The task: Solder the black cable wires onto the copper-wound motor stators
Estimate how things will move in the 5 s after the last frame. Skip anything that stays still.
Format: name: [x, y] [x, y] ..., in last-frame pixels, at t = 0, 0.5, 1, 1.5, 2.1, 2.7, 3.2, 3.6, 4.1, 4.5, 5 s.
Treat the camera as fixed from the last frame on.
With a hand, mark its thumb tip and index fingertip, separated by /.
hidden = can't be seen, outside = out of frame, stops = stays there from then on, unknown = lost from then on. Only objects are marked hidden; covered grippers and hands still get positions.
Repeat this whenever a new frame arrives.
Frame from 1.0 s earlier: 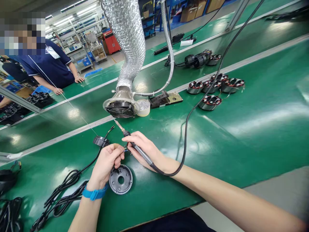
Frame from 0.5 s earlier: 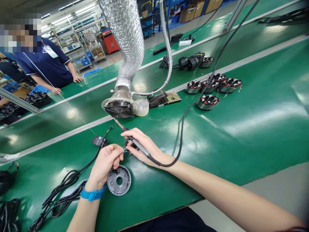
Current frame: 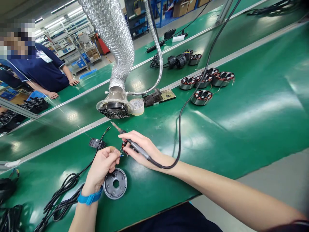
soldering iron: [134, 145] [158, 158] [155, 152] [157, 147] [158, 147] [139, 148] [132, 155] [132, 162] [140, 154] [134, 147] [134, 145]
right hand: [127, 146]/[118, 138] [137, 152]/[133, 157] [137, 147]/[133, 154] [140, 142]/[135, 149] [141, 142]/[135, 148] [131, 144]/[122, 139] [127, 154]/[115, 144] [128, 157]/[117, 152] [133, 158]/[124, 145] [128, 150]/[119, 140] [126, 148]/[121, 136]

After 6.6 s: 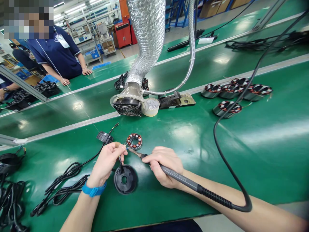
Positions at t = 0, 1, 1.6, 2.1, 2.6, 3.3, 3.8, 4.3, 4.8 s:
soldering iron: [168, 171] [157, 160] [140, 148] [149, 143] [146, 146] [147, 146] [145, 147] stops
copper-wound motor stator: [134, 142] [134, 142] [134, 143] [144, 144] [143, 146] [144, 146] [143, 149] [143, 150] [141, 149]
black cable with round motor cap: [126, 180] [126, 179] [126, 181] [124, 185] [120, 187] [120, 186] [128, 176] [126, 180] [123, 184]
left hand: [128, 145]/[126, 152] [128, 145]/[125, 151] [130, 145]/[126, 153] [136, 157]/[129, 157] [139, 155]/[133, 158] [134, 155]/[128, 157] [137, 152]/[130, 157] unknown
right hand: [151, 160]/[143, 162] [145, 153]/[139, 150] [136, 149]/[126, 138] [146, 153]/[135, 137] [144, 155]/[134, 139] [144, 155]/[134, 140] [143, 159]/[133, 142] stops

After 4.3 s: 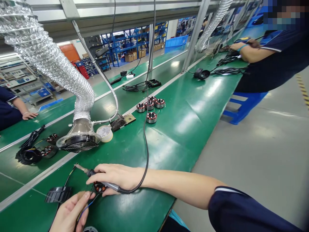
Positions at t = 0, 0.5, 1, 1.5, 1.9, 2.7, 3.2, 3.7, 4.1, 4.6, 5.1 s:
right hand: [102, 196]/[89, 182] [103, 194]/[88, 185] [102, 195]/[87, 185] [102, 194]/[88, 184] [104, 192]/[88, 185] stops

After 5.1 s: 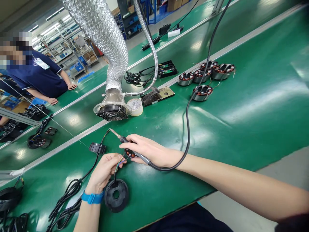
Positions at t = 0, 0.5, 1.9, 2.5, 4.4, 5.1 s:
soldering iron: [133, 151] [133, 150] [134, 149] [224, 110] [156, 169] [158, 173]
copper-wound motor stator: [130, 151] [131, 151] [131, 150] [120, 145] stops
copper-wound motor stator: [202, 93] [202, 93] [202, 93] [209, 89] [150, 174] [151, 178]
black cable with round motor cap: [116, 195] [117, 195] [117, 195] [119, 182] [119, 170] [119, 170]
left hand: [124, 153]/[124, 163] [120, 149]/[121, 155] [119, 154]/[120, 154] [116, 151]/[113, 162] unknown
right hand: [134, 157]/[121, 148] [134, 158]/[121, 148] [133, 158]/[120, 145] [205, 111]/[198, 97] [150, 191]/[140, 163] unknown

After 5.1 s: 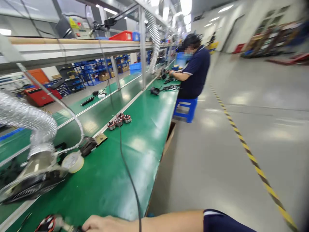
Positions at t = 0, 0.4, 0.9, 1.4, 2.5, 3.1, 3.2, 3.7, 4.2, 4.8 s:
soldering iron: outside outside outside outside outside outside outside [85, 219] outside outside
copper-wound motor stator: outside outside outside outside outside outside outside [79, 219] outside outside

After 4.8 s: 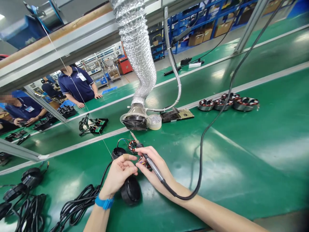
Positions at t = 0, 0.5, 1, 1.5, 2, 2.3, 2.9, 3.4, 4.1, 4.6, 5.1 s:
soldering iron: [149, 160] [153, 161] [152, 160] [152, 163] [137, 172] [138, 167] [147, 164] [154, 160] [167, 165] [169, 157] [169, 159]
black cable with round motor cap: [130, 191] [129, 190] [129, 193] [129, 188] [131, 196] [131, 191] [127, 191] [126, 185] stops
left hand: [138, 167]/[136, 159] [136, 165]/[136, 165] [137, 164]/[137, 165] [134, 162]/[132, 162] [135, 169]/[136, 168] [136, 168]/[133, 166] [135, 163]/[133, 167] [135, 158]/[133, 162] stops
right hand: [140, 163]/[135, 152] [142, 160]/[139, 149] [140, 162]/[139, 150] [139, 165]/[138, 152] [130, 169]/[123, 156] [133, 165]/[124, 154] [141, 161]/[134, 151] [146, 156]/[140, 148] [150, 158]/[147, 163] [154, 152]/[150, 156] [153, 153]/[149, 157]

